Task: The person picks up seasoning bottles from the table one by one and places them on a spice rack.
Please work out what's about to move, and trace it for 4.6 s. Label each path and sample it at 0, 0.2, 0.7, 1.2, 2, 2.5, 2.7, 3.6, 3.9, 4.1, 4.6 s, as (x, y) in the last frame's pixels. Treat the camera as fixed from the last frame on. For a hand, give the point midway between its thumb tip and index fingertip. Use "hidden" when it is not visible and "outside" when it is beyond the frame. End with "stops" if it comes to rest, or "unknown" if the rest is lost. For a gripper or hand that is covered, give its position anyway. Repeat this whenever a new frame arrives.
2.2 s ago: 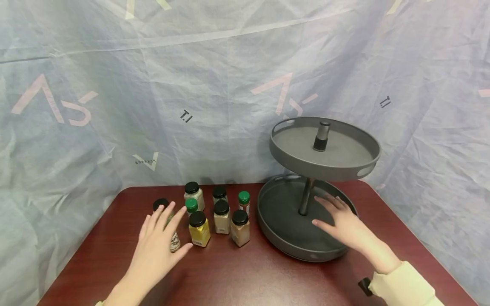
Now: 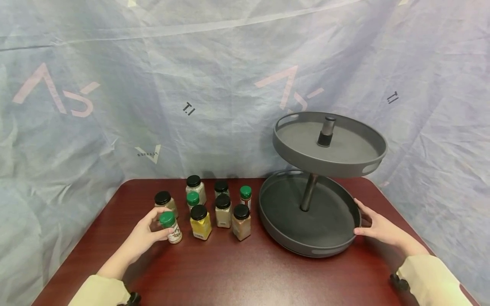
small green-capped seasoning bottle with white label: (171, 228) (170, 228) (171, 220) (173, 203) (199, 178) (220, 169) (228, 166) (260, 168) (268, 172) (269, 176) (271, 183)
left hand: (173, 221) (172, 220) (174, 213) (176, 195) (203, 170) (224, 161) (232, 158) (266, 162) (273, 167) (274, 169) (274, 176)

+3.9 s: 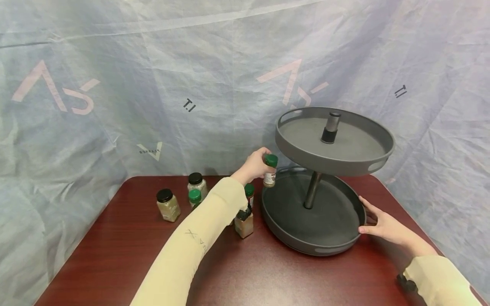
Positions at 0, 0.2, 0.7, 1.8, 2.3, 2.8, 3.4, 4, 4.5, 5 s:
small green-capped seasoning bottle with white label: (270, 170) (271, 173) (273, 180) (271, 188) stops
left hand: (276, 164) (277, 167) (277, 173) (277, 182) (278, 174) (264, 168) (257, 189) (250, 204) (250, 210) (249, 211)

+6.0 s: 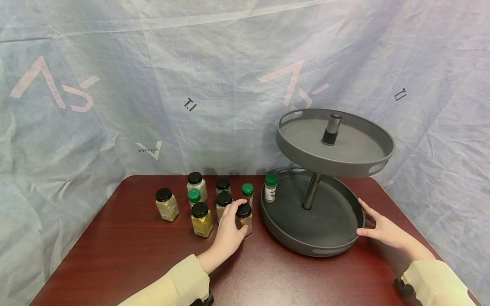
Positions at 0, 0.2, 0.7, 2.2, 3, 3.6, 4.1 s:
black-capped jar of brown spice: (244, 219) (244, 219) (244, 220) (258, 198) (273, 191) (274, 195) (274, 197)
left hand: (246, 214) (246, 214) (248, 214) (264, 190) (278, 183) (280, 189) (279, 191)

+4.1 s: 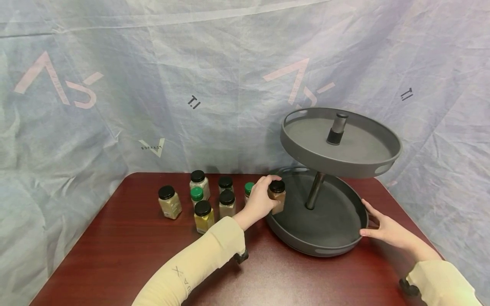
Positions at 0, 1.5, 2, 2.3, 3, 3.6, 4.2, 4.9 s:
left hand: (282, 191) (280, 194) (278, 194) (276, 193) (262, 189) (236, 193) (214, 207) (208, 211)

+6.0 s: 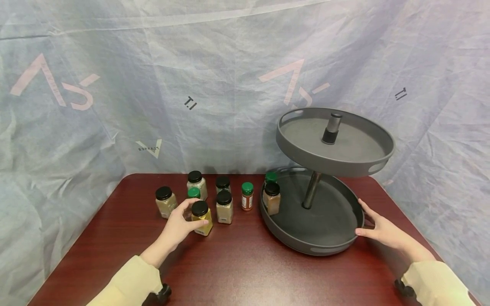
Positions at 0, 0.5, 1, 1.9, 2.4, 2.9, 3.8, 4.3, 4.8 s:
black-capped jar of yellow spice: (202, 218) (205, 220) (211, 216) (220, 208) (229, 203) (240, 195) (269, 191) (277, 197) (282, 205)
left hand: (205, 213) (208, 213) (214, 208) (224, 200) (234, 195) (245, 185) (275, 182) (285, 190) (290, 198)

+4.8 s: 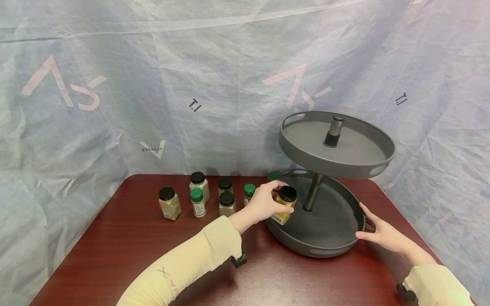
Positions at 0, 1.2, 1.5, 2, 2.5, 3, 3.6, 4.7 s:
left hand: (292, 199) (289, 207) (289, 209) (289, 210) (288, 210) (279, 208) (271, 224) (280, 231)

